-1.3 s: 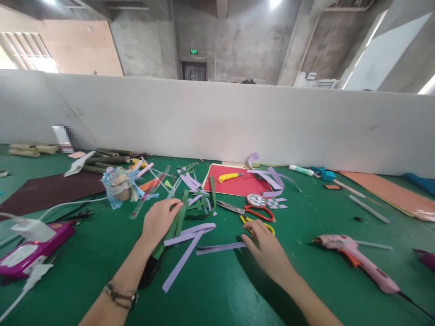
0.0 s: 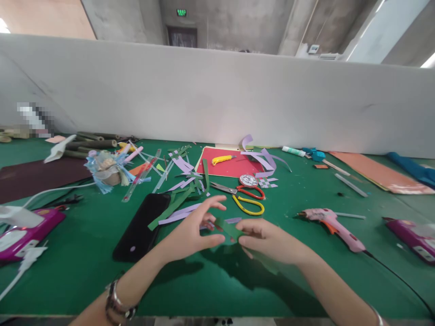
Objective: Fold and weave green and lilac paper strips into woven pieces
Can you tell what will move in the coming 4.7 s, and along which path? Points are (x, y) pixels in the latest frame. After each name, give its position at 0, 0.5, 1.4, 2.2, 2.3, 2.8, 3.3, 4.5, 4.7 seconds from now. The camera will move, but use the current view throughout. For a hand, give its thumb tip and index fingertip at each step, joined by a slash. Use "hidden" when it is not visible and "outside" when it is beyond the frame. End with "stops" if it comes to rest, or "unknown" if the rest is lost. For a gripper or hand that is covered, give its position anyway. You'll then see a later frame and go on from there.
folded lilac paper strip: (231, 221) (231, 221) (231, 221) (218, 223) (216, 220) (234, 195) (253, 190) (314, 216) (298, 213)
green paper strip: (231, 231) (233, 243) (239, 242) (231, 243) (231, 241) (215, 230) (210, 235) (241, 225) (238, 227)
left hand: (222, 234)/(226, 207) (214, 242)/(229, 239) (225, 256)/(222, 250) (227, 260)/(210, 254) (226, 257)/(210, 253) (202, 197)/(197, 214) (190, 188)/(193, 191) (249, 253)/(239, 262) (245, 249)/(242, 254)
right hand: (236, 242)/(234, 244) (247, 241)/(235, 232) (251, 240)/(245, 238) (232, 222)/(231, 223) (231, 220)/(232, 223) (245, 202)/(240, 199) (253, 201)/(254, 212) (315, 225)/(316, 220) (294, 224)/(293, 223)

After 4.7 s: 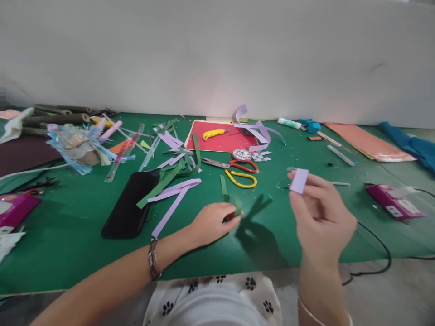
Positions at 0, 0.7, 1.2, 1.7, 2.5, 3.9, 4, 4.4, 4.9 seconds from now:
folded lilac paper strip: (299, 181) (235, 182) (229, 182) (224, 181) (221, 178) (208, 186) (209, 190) (218, 186) (225, 190)
green paper strip: (231, 200) (229, 208) (233, 206) (230, 201) (247, 212) (226, 196) (226, 196) (225, 189) (224, 203)
left hand: (238, 219)/(234, 224) (228, 199)/(236, 193) (228, 196)/(232, 193) (215, 186)/(221, 189) (215, 190)/(216, 192) (219, 200)/(224, 204) (220, 200)/(223, 204) (222, 220)/(219, 198) (222, 224)/(223, 205)
right hand: (288, 194)/(287, 193) (237, 216)/(216, 209) (233, 207)/(244, 185) (233, 210)/(235, 209) (239, 213)/(241, 215) (225, 201)/(223, 205) (224, 200)/(221, 205) (223, 198)/(221, 200) (227, 197)/(223, 198)

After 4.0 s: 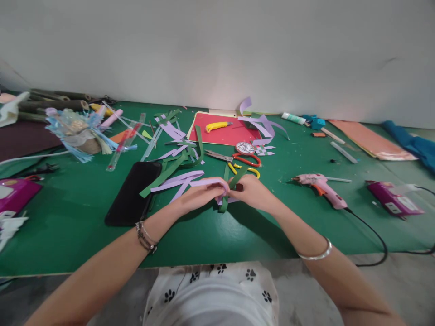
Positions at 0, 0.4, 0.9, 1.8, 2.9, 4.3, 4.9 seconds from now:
folded lilac paper strip: (213, 181) (222, 178) (228, 182) (245, 196) (234, 204) (237, 210) (239, 208)
green paper strip: (230, 187) (228, 181) (227, 195) (222, 177) (222, 175) (209, 176) (205, 182)
green paper strip: (162, 178) (162, 178) (162, 178) (162, 178) (162, 178) (162, 178) (168, 171)
left hand: (224, 191)/(227, 195) (225, 211)/(222, 190) (225, 215)/(226, 197) (227, 213)/(228, 203) (225, 203)/(226, 199) (227, 206)/(224, 203) (164, 180)/(162, 171)
right hand: (227, 192)/(225, 196) (226, 190)/(224, 192) (230, 190)/(226, 190) (242, 160)/(239, 157) (239, 206)/(236, 212) (242, 205)/(246, 212) (242, 206)/(244, 210)

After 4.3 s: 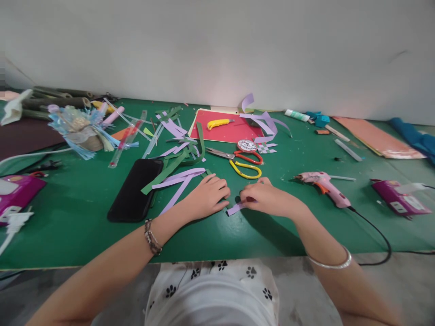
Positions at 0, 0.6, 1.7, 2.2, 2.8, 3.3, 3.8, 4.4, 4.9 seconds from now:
folded lilac paper strip: (238, 207) (240, 206) (249, 203) (249, 203) (254, 200) (248, 200) (231, 206) (243, 190) (240, 188)
green paper strip: (164, 175) (169, 169) (233, 175) (264, 193) (287, 208) (273, 198) (234, 199) (223, 215) (224, 223)
left hand: (228, 204)/(225, 201) (165, 178)/(163, 168) (229, 183)/(220, 183) (250, 195)/(241, 186) (238, 207)/(236, 209) (230, 204)/(233, 207) (232, 207)/(233, 210) (234, 200)/(230, 205) (232, 198)/(229, 203)
right hand: (243, 203)/(247, 209) (243, 203)/(245, 208) (242, 179)/(237, 182) (274, 180)/(267, 184) (294, 189)/(289, 189) (276, 182)/(275, 182) (230, 182)/(230, 182) (243, 220)/(235, 217) (231, 220)/(231, 224)

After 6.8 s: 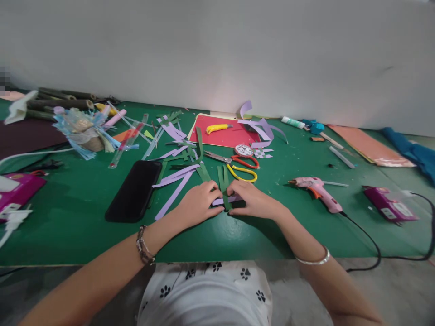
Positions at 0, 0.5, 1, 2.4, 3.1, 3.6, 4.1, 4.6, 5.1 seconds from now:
green paper strip: (225, 188) (227, 188) (225, 190) (213, 171) (216, 177) (216, 180) (217, 178) (219, 182) (219, 181)
left hand: (222, 208)/(220, 201) (221, 203)/(221, 194) (222, 203)/(221, 197) (232, 201)/(228, 182) (223, 208)/(227, 198) (224, 211)/(227, 193) (220, 204)/(224, 194) (220, 207)/(216, 199) (217, 201)/(217, 198)
right hand: (229, 213)/(228, 199) (234, 201)/(233, 198) (235, 202)/(233, 202) (231, 197)/(236, 201) (235, 197)/(236, 202) (234, 196)/(236, 197) (227, 196)/(225, 196) (228, 195)/(230, 199) (227, 198)/(226, 197)

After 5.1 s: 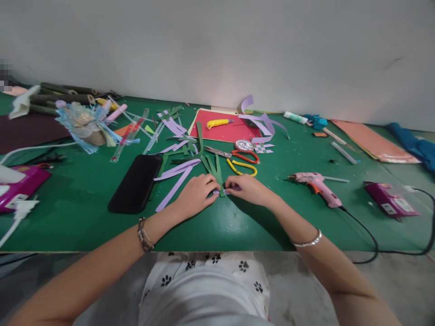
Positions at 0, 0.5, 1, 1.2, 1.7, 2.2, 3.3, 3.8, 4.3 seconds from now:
folded lilac paper strip: (227, 191) (228, 191) (231, 191) (230, 189) (231, 190) (232, 190) (237, 189) (237, 189) hidden
green paper strip: (164, 164) (164, 164) (166, 157) (165, 159) (167, 174) (168, 141) (221, 149) (236, 167) (224, 199)
left hand: (217, 195)/(217, 192) (214, 194)/(218, 186) (166, 160)/(167, 155) (163, 166)/(162, 158) (167, 159)/(165, 163) (168, 128)/(167, 111) (225, 146)/(219, 145) (225, 153)/(215, 164) (238, 184)/(232, 202)
right hand: (227, 192)/(226, 191) (229, 191)/(227, 191) (231, 180)/(230, 184) (231, 180)/(231, 184) (231, 182)/(231, 186) (233, 179)/(231, 182) (239, 167)/(231, 184) (273, 208)/(245, 196) (240, 186)/(235, 189)

